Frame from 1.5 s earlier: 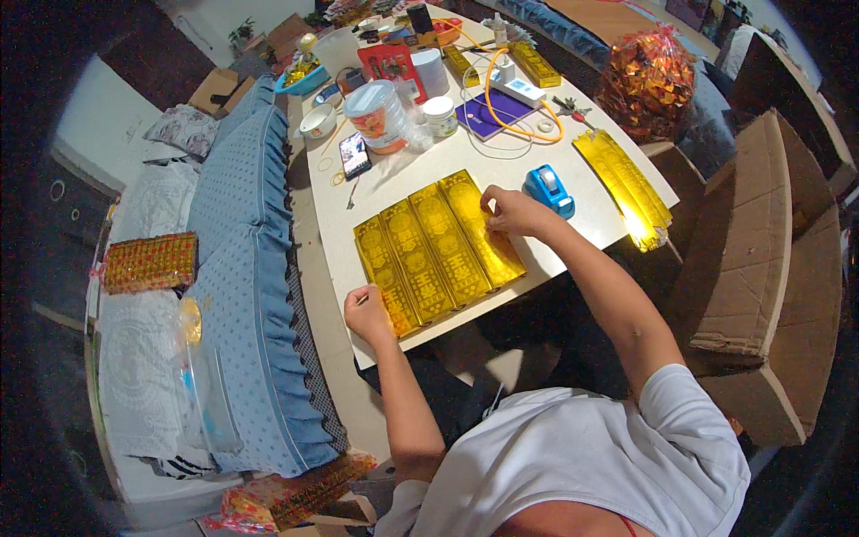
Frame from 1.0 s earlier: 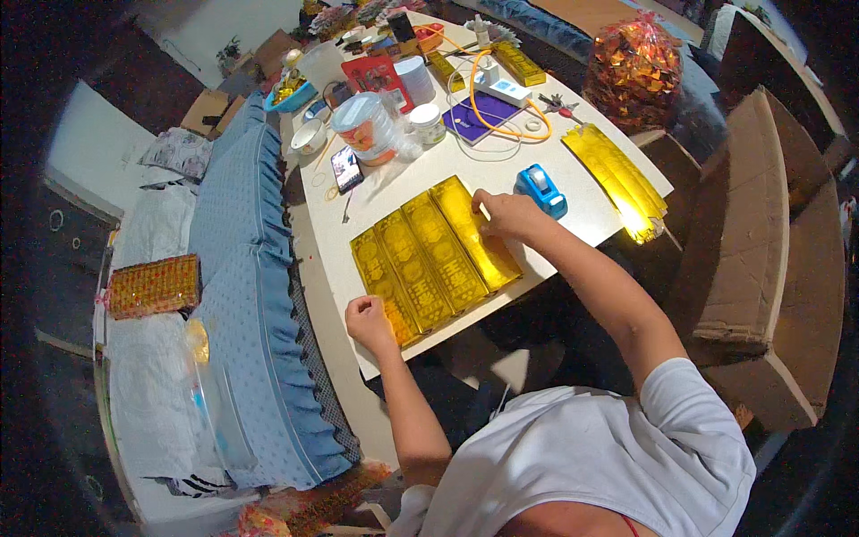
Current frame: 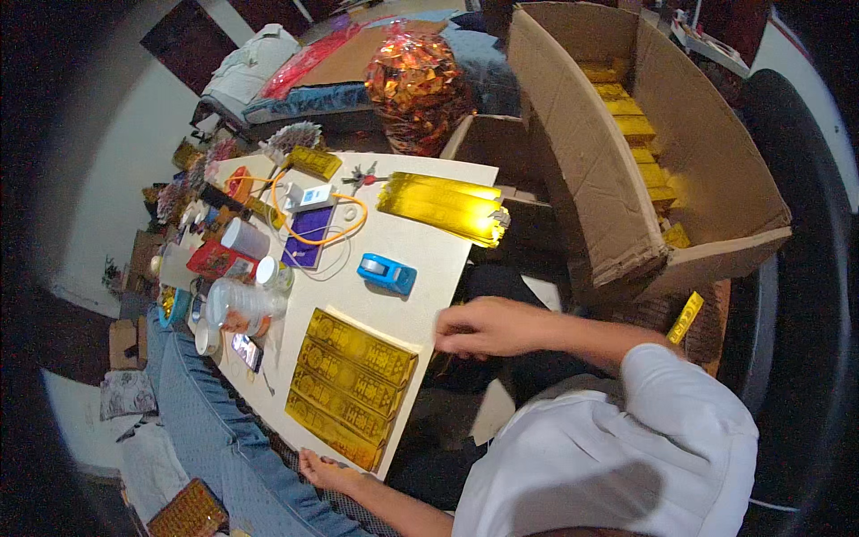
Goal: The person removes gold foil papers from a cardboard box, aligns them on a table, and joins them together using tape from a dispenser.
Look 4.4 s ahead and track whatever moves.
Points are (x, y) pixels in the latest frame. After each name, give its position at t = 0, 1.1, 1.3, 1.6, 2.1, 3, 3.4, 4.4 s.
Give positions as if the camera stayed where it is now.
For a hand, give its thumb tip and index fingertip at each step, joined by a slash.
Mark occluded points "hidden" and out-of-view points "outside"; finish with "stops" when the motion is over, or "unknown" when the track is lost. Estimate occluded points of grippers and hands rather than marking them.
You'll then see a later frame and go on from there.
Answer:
left hand: (304, 450)/(301, 448) (345, 439)/(341, 435) (351, 427)/(349, 423) (364, 433)/(363, 429) (377, 426)/(375, 422) (367, 427)/(364, 422) (362, 429)/(360, 424) (368, 386)/(364, 370)
right hand: (447, 348)/(447, 347) (645, 180)/(646, 186) (640, 180)/(635, 190) (644, 172)/(636, 188) (658, 160)/(644, 180) (662, 148)/(647, 166) (670, 141)/(663, 155) (734, 136)/(740, 40)

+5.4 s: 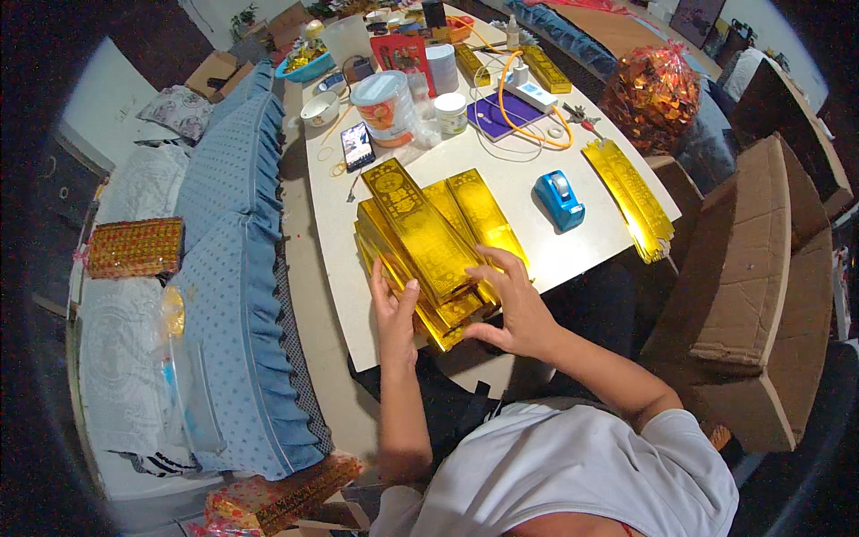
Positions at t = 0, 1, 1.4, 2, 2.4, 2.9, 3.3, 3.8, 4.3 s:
gold foil paper bar: (420, 228) (406, 261) (413, 256) (382, 260) (369, 266) (326, 288) (404, 250) (475, 231) (496, 226)
gold foil paper bar: (436, 262) (471, 227) (477, 226) (472, 225) (472, 225) (463, 238) stops
gold foil paper bar: (416, 268) (440, 253) (445, 241) (430, 255) (436, 267) stops
left hand: (413, 280)/(381, 259) (392, 297)/(369, 272) (433, 299)/(412, 267) (431, 304)/(378, 271) (398, 305)/(355, 277) (358, 336)/(318, 310) (443, 323)/(391, 281) (472, 314)/(424, 273) (404, 318)/(372, 298)
right hand: (463, 334)/(473, 269) (491, 308)/(497, 275) (488, 300)/(480, 276) (480, 301)/(473, 278) (474, 317)/(467, 293) (499, 289)/(505, 251) (481, 306)/(485, 260) (514, 276)/(509, 237) (529, 245)/(521, 227)

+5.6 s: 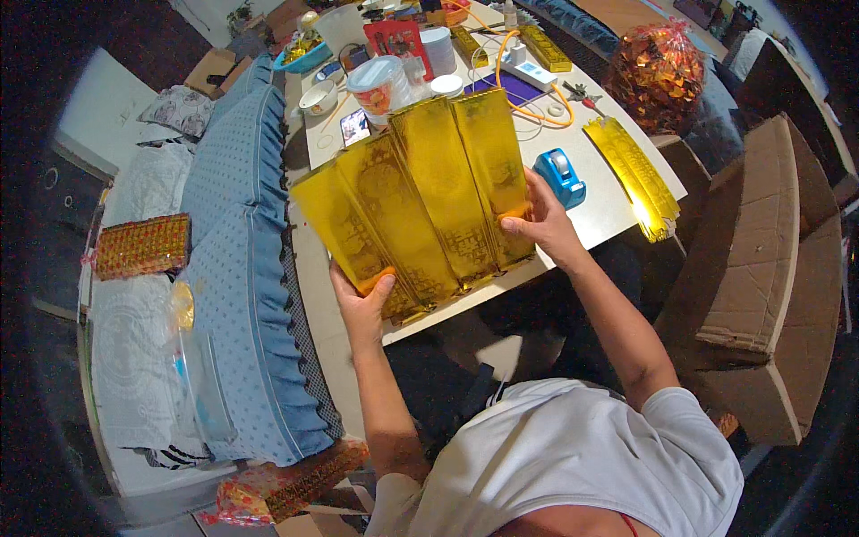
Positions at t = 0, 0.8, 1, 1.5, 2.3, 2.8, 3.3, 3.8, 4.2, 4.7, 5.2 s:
gold foil paper bar: (495, 168) (484, 201) (444, 179) (466, 181) (496, 177) (485, 181) (493, 192) (511, 165) (518, 192) (507, 183) (490, 197)
gold foil paper bar: (446, 191) (428, 283) (418, 233) (424, 175) (425, 171) (427, 159) (463, 199) (463, 199) (471, 190) (473, 201) (456, 215)
gold foil paper bar: (397, 219) (389, 208) (393, 226) (402, 207) hidden hidden (427, 216) (429, 231) (429, 231) (429, 231) (425, 239)
gold foil paper bar: (346, 231) (342, 259) (357, 220) (381, 211) (384, 264) (391, 252) (391, 252) (391, 252) (391, 252) (392, 263) (393, 262)
left hand: (391, 273)/(349, 247) (399, 281)/(364, 269) (422, 257)/(391, 241) (423, 236)/(411, 236) (383, 282)/(361, 263) (432, 204)/(396, 168) (455, 255)/(420, 234) (432, 266)/(407, 240) (506, 245)/(490, 214) (382, 268)/(350, 252) (388, 270)/(371, 255)
right hand: (502, 222)/(512, 168) (493, 261)/(504, 180) (471, 246)/(482, 182) (467, 222)/(488, 169) (522, 230)/(528, 200) (509, 237)/(520, 203) (501, 240)/(502, 211) (526, 204)/(532, 167) (535, 217)/(539, 179) (523, 203)/(530, 174) (507, 216)/(508, 190)

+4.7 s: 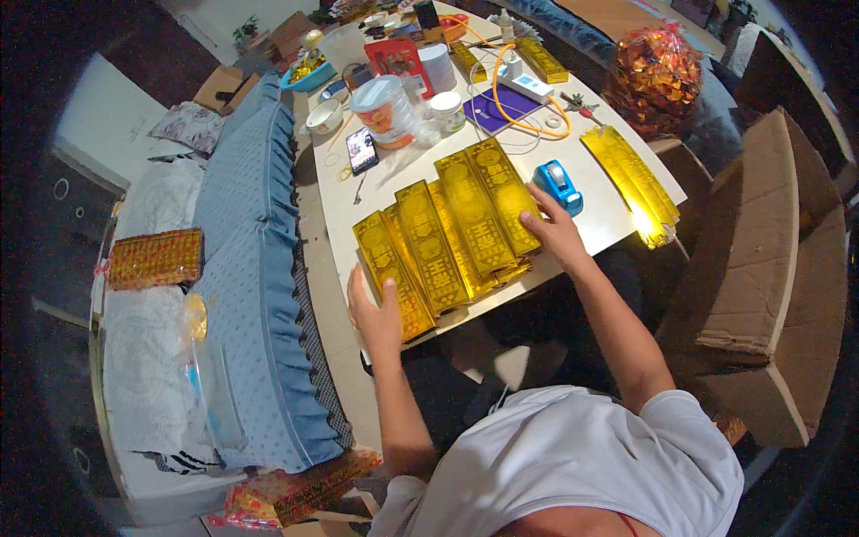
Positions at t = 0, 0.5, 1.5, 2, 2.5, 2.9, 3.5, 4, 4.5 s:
gold foil paper bar: (507, 196) (490, 210) (502, 182) (524, 205) (523, 208) (500, 193) (503, 208) stops
gold foil paper bar: (474, 215) (458, 228) (452, 205) (474, 234) (474, 237) (459, 218) (468, 225) stops
gold foil paper bar: (431, 247) (427, 253) (398, 234) (422, 263) (422, 264) (416, 241) (432, 242) stops
gold foil paper bar: (392, 275) (393, 275) (347, 257) (371, 286) (373, 289) (373, 260) (396, 258) stops
left hand: (387, 281)/(357, 266) (394, 283)/(377, 268) (415, 286)/(359, 270) (422, 291)/(382, 278) (426, 293)/(398, 283) (416, 276)/(395, 263) (413, 260)/(394, 243) (431, 304)/(404, 265) (456, 306)/(461, 282)
right hand: (523, 215)/(529, 186) (507, 228)/(507, 203) (495, 242)/(509, 177) (506, 249)/(516, 199) (502, 250)/(512, 208) (499, 232)/(505, 204) (493, 223)/(507, 218) (516, 264)/(516, 207) (512, 283)/(504, 241)

